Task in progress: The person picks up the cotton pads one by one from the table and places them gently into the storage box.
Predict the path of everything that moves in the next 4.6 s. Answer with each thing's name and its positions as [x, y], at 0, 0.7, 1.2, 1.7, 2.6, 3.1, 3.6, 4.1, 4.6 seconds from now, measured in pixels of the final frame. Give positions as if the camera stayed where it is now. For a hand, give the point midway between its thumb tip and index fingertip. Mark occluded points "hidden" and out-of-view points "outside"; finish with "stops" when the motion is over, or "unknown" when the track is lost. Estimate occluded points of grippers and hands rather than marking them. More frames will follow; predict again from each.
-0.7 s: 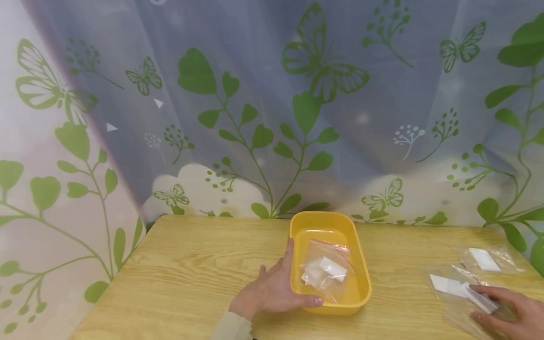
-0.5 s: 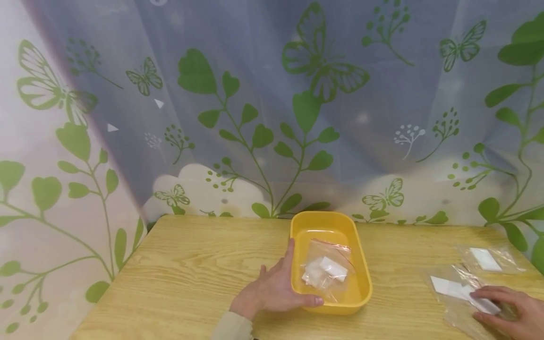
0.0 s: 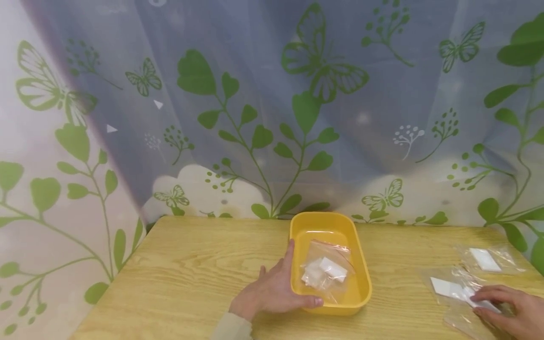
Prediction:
cotton pad in clear zip bag: [478, 302] [472, 299] [461, 291] [448, 287] [429, 275] [416, 268] [399, 261] [376, 256] [360, 253]
right hand: [461, 297] [463, 295] [453, 287] [439, 281] [422, 267] [410, 260] [394, 252] [374, 248] [358, 244]

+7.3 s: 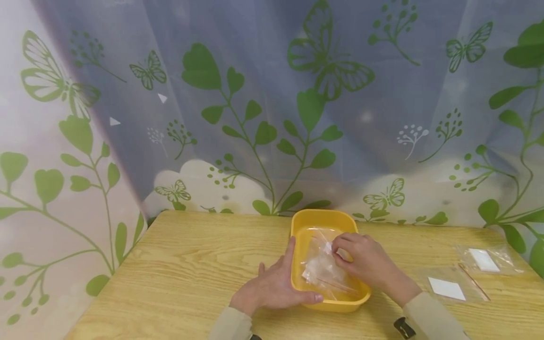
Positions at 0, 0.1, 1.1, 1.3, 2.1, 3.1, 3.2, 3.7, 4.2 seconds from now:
right hand: [331, 250] [331, 250] [348, 247] [355, 248] [377, 255] [409, 266] [411, 267] [426, 274] [437, 275]

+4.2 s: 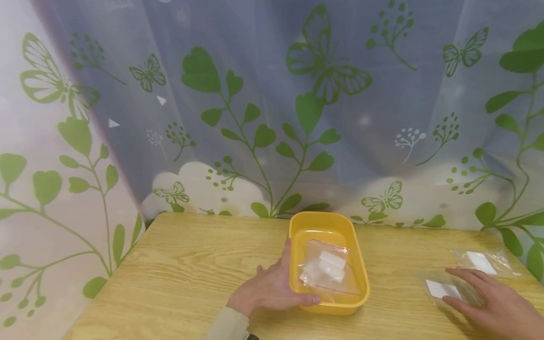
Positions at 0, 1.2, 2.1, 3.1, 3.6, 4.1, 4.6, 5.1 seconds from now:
cotton pad in clear zip bag: [445, 290] [441, 288] [441, 290] [418, 280] [405, 274] [385, 266] [360, 262] [336, 270]
right hand: [435, 278] [431, 283] [437, 287] [416, 278] [407, 271] [388, 264] [363, 257] [338, 262]

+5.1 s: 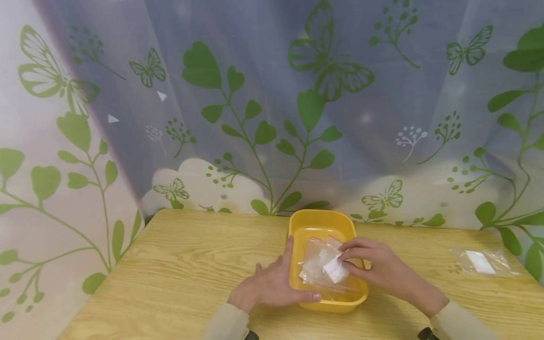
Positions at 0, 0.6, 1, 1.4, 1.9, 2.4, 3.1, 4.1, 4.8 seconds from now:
cotton pad in clear zip bag: [336, 268] [322, 280] stops
right hand: [338, 261] [324, 269] [323, 272] [327, 270] [339, 258] [359, 254] [384, 250] [420, 247] [445, 247]

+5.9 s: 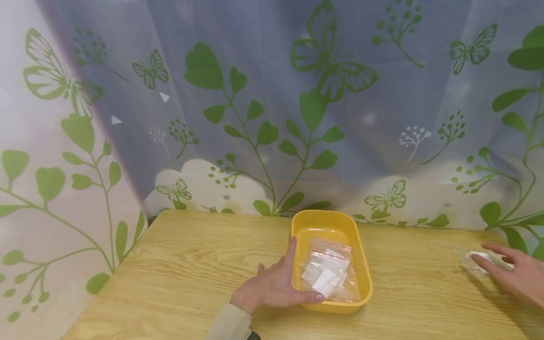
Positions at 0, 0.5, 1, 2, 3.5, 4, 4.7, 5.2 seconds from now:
cotton pad in clear zip bag: [483, 262] [482, 266] [477, 266] [465, 270] [434, 267] [423, 264] [399, 257] [376, 252]
right hand: [472, 245] [474, 251] [471, 261] [458, 263] [433, 265] [422, 263] [401, 259] [379, 253]

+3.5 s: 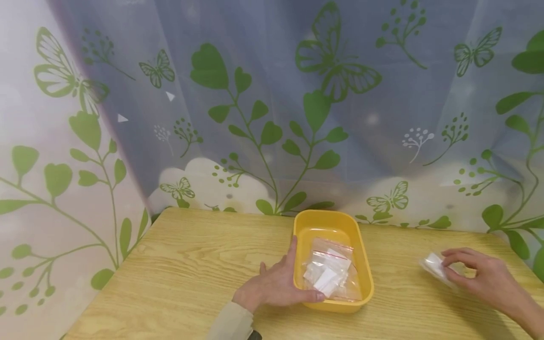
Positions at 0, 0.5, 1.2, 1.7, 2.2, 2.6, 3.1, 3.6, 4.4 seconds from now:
cotton pad in clear zip bag: [436, 267] [426, 264] [402, 257] [379, 252] [359, 247] [344, 243] [332, 239] [329, 238] [329, 245]
right hand: [434, 266] [423, 264] [403, 259] [381, 253] [362, 247] [347, 243] [334, 237] [330, 235] [337, 237]

